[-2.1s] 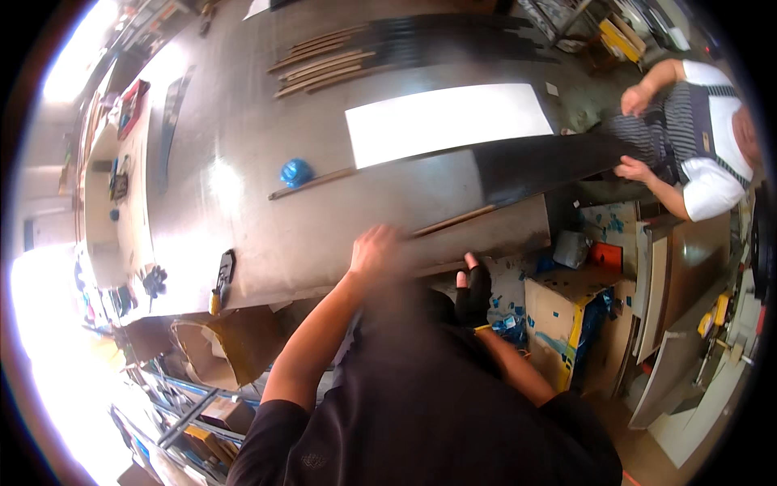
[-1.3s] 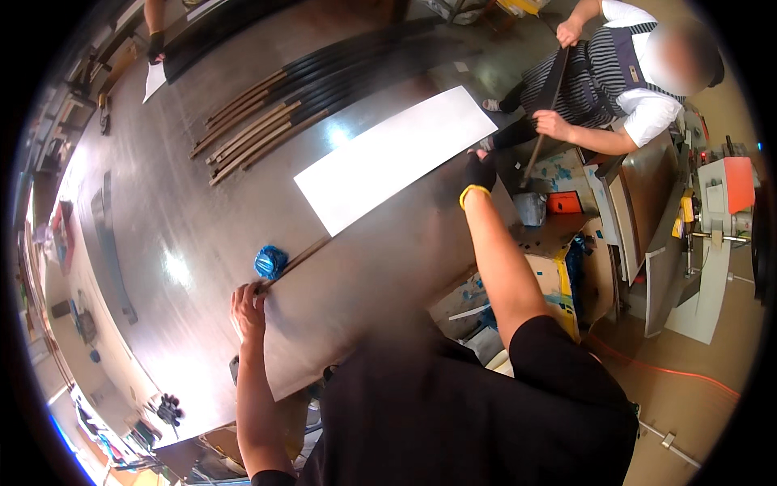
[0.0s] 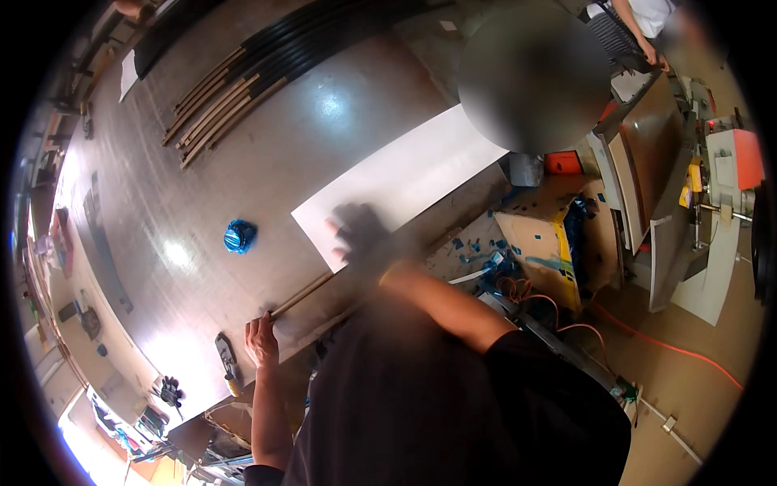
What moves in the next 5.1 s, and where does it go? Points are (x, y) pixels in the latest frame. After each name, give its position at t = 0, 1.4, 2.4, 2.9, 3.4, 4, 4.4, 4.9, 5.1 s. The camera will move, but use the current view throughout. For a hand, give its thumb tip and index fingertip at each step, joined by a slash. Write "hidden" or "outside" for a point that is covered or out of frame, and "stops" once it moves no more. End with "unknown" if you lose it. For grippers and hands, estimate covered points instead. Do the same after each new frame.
rod with black sheet attached: (335, 273) (326, 271) (353, 223) (357, 219) (352, 224) stops
white backing paper: (398, 185) (381, 189) (424, 152) (444, 144) (505, 188) (256, 442) (229, 446) (219, 444) (219, 444)
yellow-handled sealing iron: (228, 363) (228, 363) (228, 363) (228, 363) (228, 363) (229, 368) (235, 366) (249, 356) (251, 355)
left hand: (270, 324)/(267, 313) (267, 319)/(261, 309) (265, 323)/(259, 312) (265, 326)/(259, 315) (277, 327)/(252, 320) (263, 454)/(258, 453) (246, 445)/(235, 448) outside outside
right hand: (342, 247)/(338, 219) (331, 266)/(331, 256) (459, 158)/(455, 150) (453, 155)/(453, 146) (559, 191)/(554, 179) (252, 385)/(237, 363) (249, 384)/(246, 373) (273, 370)/(260, 349) (277, 366)/(276, 354)

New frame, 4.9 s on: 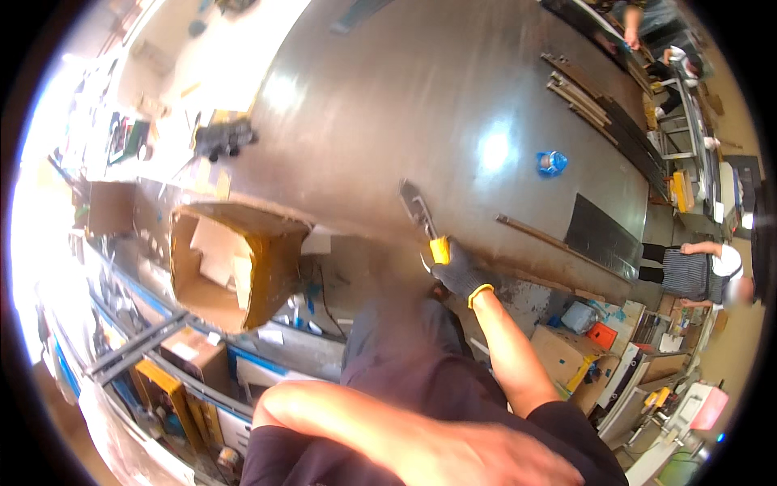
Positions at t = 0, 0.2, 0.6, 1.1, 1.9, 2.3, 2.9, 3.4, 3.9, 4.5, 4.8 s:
yellow-handled sealing iron: (427, 225) (441, 225) (569, 289) (609, 290) (627, 298) (589, 272) (634, 300) (556, 261) (631, 298) (594, 274) (632, 303)
left hand: (443, 481)/(457, 476) outside (526, 265)/(529, 256) (492, 226)/(498, 215) (479, 221)/(487, 212) (487, 223)/(493, 215) (489, 223)/(492, 214) (488, 226)/(489, 218) stops
right hand: (430, 260)/(439, 231) (448, 261)/(454, 252) (554, 312)/(559, 308) (596, 299)/(593, 305) (618, 300)/(612, 307) (577, 290)/(577, 288) (626, 302)/(620, 309) (553, 283)/(556, 275) (620, 302)/(614, 309) (583, 290)/(584, 289) (626, 305)/(618, 313)

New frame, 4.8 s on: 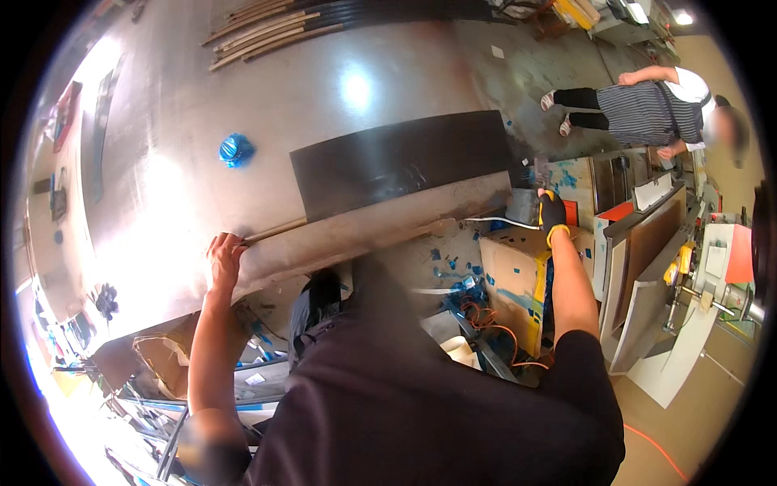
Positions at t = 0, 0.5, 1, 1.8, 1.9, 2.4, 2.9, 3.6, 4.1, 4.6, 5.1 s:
rod with black sheet attached: (369, 174) (368, 174) (369, 177) (355, 186) (355, 186) (346, 185) (386, 168) (482, 104) outside stops
yellow-handled sealing iron: (541, 185) (337, 231) (505, 185) (199, 265) (176, 269) (151, 294) (151, 294) (151, 294) (151, 294) (151, 294) hidden
crumpled blue film ball: (236, 149) (236, 149) (236, 149) (236, 149) (236, 149) (236, 149) (236, 149) (236, 149) (236, 149) (231, 150) (143, 183)
left hand: (243, 248)/(239, 239) (244, 248)/(244, 236) (242, 252)/(242, 238) (210, 313)/(195, 307) (202, 332)/(188, 326) (239, 266)/(231, 249) (232, 267)/(230, 254) (317, 228)/(318, 218) (262, 181)/(230, 159) (251, 165)/(235, 144) (155, 190)/(139, 183)
right hand: (539, 188)/(536, 201) (347, 256)/(360, 246) (495, 200)/(498, 209) (213, 287)/(218, 270) (188, 288)/(192, 274) (275, 230)/(282, 201) (502, 155)/(511, 146) (476, 192)/(497, 188) (441, 204)/(462, 189) (363, 174)/(376, 151) (367, 176)/(381, 153)

